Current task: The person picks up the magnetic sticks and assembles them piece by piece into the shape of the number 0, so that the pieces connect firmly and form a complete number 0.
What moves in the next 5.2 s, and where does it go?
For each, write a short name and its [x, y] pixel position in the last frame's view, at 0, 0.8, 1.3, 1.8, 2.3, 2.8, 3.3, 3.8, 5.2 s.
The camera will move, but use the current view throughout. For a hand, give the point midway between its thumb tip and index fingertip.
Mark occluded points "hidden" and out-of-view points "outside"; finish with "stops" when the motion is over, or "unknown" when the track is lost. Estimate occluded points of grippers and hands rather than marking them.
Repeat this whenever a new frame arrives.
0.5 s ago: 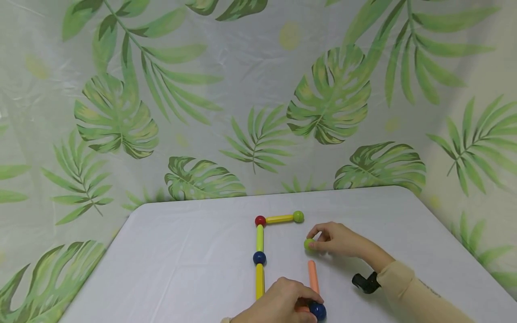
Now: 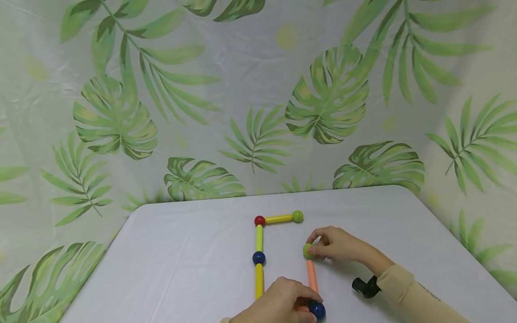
salmon-orange magnetic stick: [340, 236] [340, 236] [340, 236] [340, 236] [340, 236] [340, 236] [340, 236] [339, 236] [310, 227]
left hand: [322, 309] [322, 309] [322, 309] [322, 308] [304, 267] [275, 223] [267, 217] [268, 218] [270, 221]
right hand: [310, 247] [310, 251] [310, 252] [312, 251] [325, 240] [343, 234] [344, 236] [343, 237] [313, 231]

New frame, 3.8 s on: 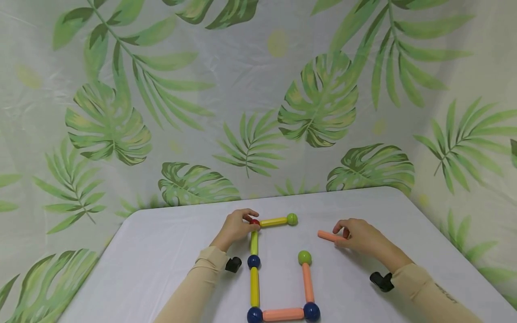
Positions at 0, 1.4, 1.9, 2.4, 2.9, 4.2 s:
salmon-orange magnetic stick: [333, 238] [304, 229] [299, 235] stops
left hand: [263, 220] [265, 223] [265, 223] [265, 223] [265, 223] [257, 252]
right hand: [337, 238] [307, 233] [302, 239] [301, 241] [301, 241] [304, 247]

